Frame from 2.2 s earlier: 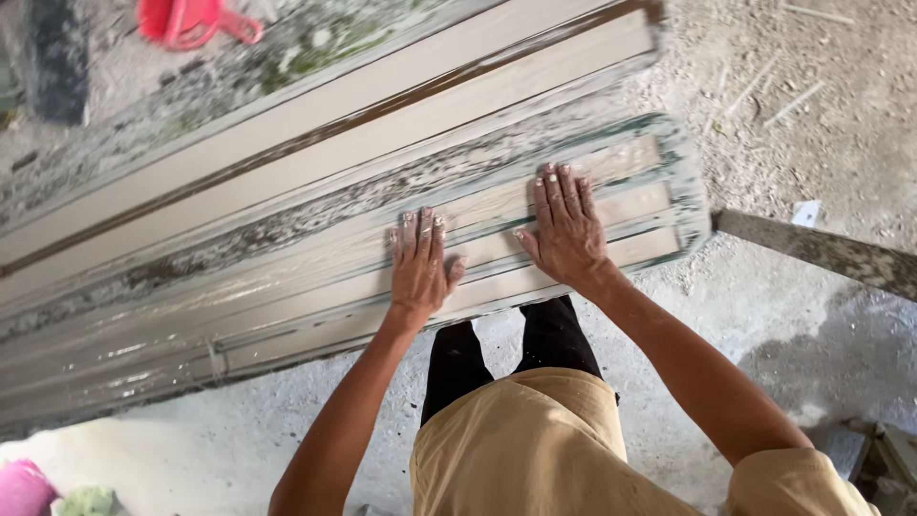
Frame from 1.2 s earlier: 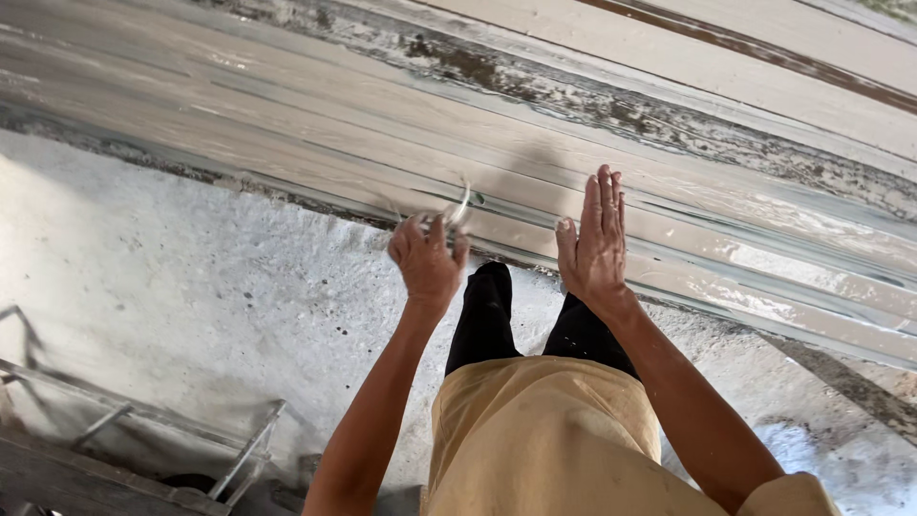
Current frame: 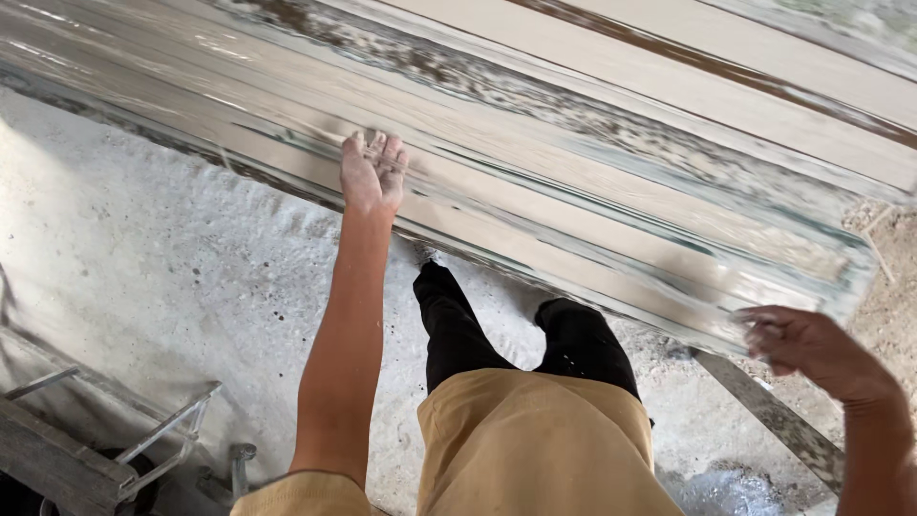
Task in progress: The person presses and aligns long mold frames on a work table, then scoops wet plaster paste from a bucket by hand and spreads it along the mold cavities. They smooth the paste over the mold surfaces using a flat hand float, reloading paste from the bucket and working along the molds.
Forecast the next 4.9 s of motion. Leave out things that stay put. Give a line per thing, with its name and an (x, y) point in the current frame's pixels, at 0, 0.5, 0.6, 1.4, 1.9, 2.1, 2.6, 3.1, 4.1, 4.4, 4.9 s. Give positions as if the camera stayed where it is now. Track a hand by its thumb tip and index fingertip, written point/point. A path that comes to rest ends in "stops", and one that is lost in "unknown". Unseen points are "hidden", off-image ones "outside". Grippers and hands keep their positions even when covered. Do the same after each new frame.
plaster-coated fiber strand: (559, 236) (665, 268) (688, 284) (807, 314) (786, 315) (786, 315) hidden hidden hidden hidden hidden
left hand: (357, 128)/(375, 127) (563, 271)/(546, 232) (590, 276)/(576, 230) (765, 339)/(776, 303) (814, 285)/(814, 300) (779, 290)/(777, 287) (695, 327)/(716, 282) (614, 294)/(622, 247) (274, 201)/(260, 169) (287, 188)/(246, 146) (276, 215)/(282, 234)
right hand: (743, 331)/(734, 324) (776, 302)/(767, 298) (777, 304)/(772, 303) (801, 314)/(795, 327) (800, 384)/(793, 382) (758, 323)/(779, 331) (762, 304)/(804, 297) (646, 297)/(691, 266) (273, 163)/(299, 115) (264, 167)/(277, 113) (331, 219)/(331, 205)

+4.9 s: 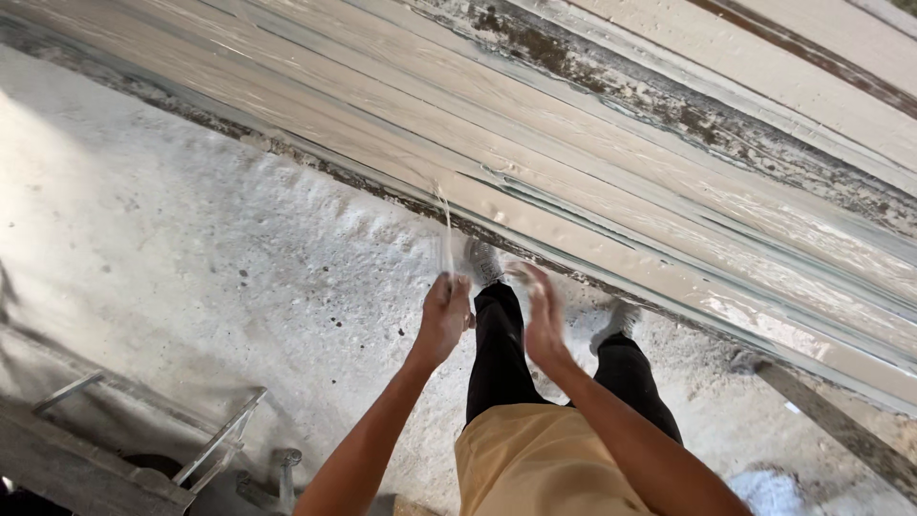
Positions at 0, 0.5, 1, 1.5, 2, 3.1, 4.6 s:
plaster-coated fiber strand: (449, 236) (659, 334) (887, 372) (909, 396) outside outside hidden
left hand: (468, 275)/(469, 293) (522, 176)/(536, 196) (771, 368)/(742, 354) (784, 376)/(784, 330) (873, 429)/(876, 377) (866, 403)/(877, 386) (631, 392)/(615, 355)
right hand: (530, 283)/(513, 260) (725, 374)/(716, 367) outside/(905, 374) (907, 398)/(904, 396) (914, 406)/(912, 412) (887, 390)/(906, 389) (699, 269)/(754, 227)

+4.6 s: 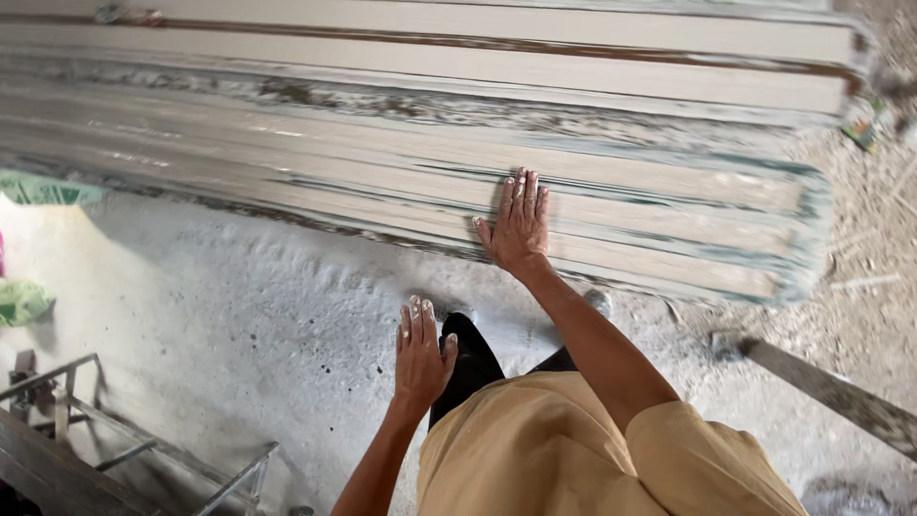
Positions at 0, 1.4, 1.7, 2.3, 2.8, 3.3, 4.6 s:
left hand: (452, 336)/(424, 303) (50, 281)/(23, 277) (34, 250)/(23, 240) outside outside outside outside
right hand: (476, 217)/(512, 174) (34, 152)/(50, 115) (71, 112)/(91, 80) outside outside outside outside

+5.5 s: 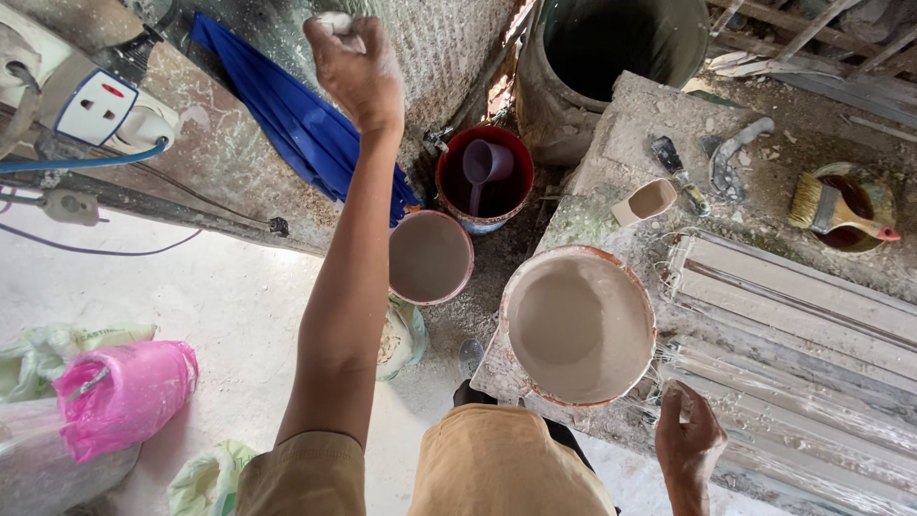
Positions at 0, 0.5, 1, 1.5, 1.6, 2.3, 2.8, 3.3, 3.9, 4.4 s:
thin wire loop: hidden hidden (682, 352) (748, 432) (749, 436) (761, 432) stops
thin wire loop: hidden hidden (677, 349) (739, 428) (741, 433) (779, 439) stops
thin wire loop: hidden hidden (657, 338) (678, 406) (663, 409) (684, 437) (636, 389) (637, 366) (639, 346) (651, 351)
left hand: (366, 22)/(352, 23) outside (642, 325)/(646, 312) (683, 387)/(685, 377) (658, 378)/(661, 368) (670, 440)/(665, 423) (640, 401)/(633, 398) (632, 377)/(633, 367) (646, 345)/(635, 328) (644, 341)/(641, 329)
right hand: (674, 391)/(678, 382) (690, 394)/(693, 387) (699, 372)/(700, 339) (759, 429)/(747, 426) (764, 431)/(752, 425) (698, 445)/(697, 429) (651, 396)/(643, 380) (656, 365)/(634, 360) (636, 362)/(627, 330) (683, 349)/(686, 365)

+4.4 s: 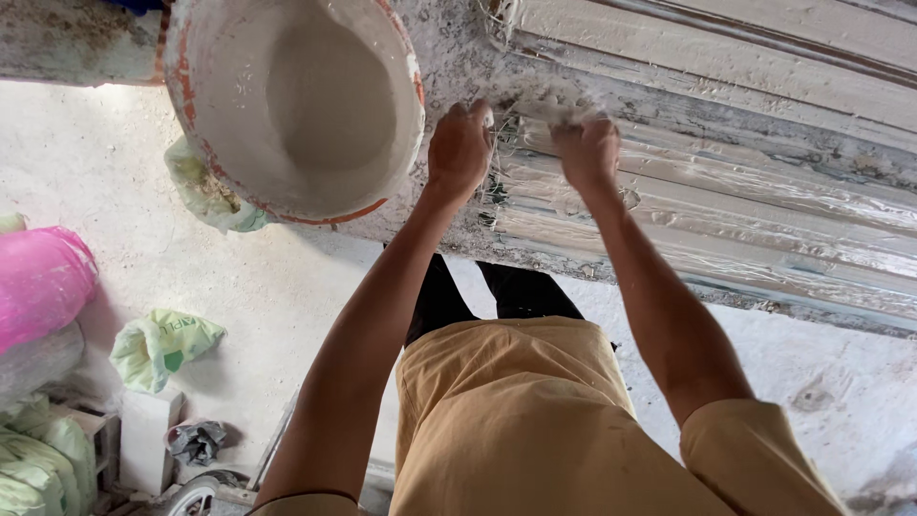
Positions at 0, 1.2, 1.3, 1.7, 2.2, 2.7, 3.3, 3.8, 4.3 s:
thin wire loop: (636, 210) (636, 210) (636, 210) (636, 210) (636, 210) (636, 210) (641, 215) (517, 253) (472, 171)
left hand: (489, 112)/(487, 95) (523, 127)/(469, 93) (504, 124)/(452, 83) (485, 186)/(474, 159) (482, 210)/(481, 201) (457, 208)/(442, 191) (572, 249)/(568, 210) (510, 253)/(508, 254) (475, 160)/(467, 158)
right hand: (553, 117)/(559, 138) (580, 182)/(601, 152) (623, 185)/(649, 154) (694, 223)/(713, 201) (711, 218)/(714, 213) (644, 223)/(645, 217) (634, 214)/(630, 206) (538, 250)/(531, 241) (489, 153)/(486, 143)

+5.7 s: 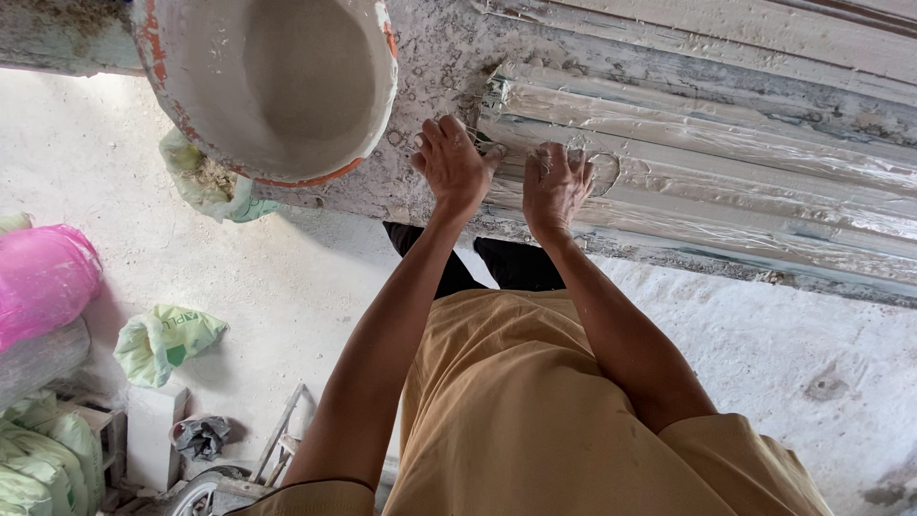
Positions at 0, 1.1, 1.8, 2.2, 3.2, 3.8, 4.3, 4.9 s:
thin wire loop: (599, 173) (599, 173) (599, 173) (599, 173) (516, 149) hidden hidden hidden
thin wire loop: (489, 145) (485, 142) (488, 120) (488, 120) hidden hidden hidden hidden
left hand: (504, 152)/(454, 125) (503, 150)/(458, 122) (475, 155)/(480, 134) (464, 153)/(465, 143) (523, 165)/(501, 126) (445, 187)/(419, 160) (439, 189)/(444, 191) (455, 178)/(468, 174)
right hand: (528, 145)/(543, 135) (518, 214)/(540, 171) (475, 171)/(506, 129) (590, 193)/(613, 153) (541, 93)/(531, 124) (537, 63)/(549, 79) (465, 154)/(495, 120) (541, 168)/(546, 127)

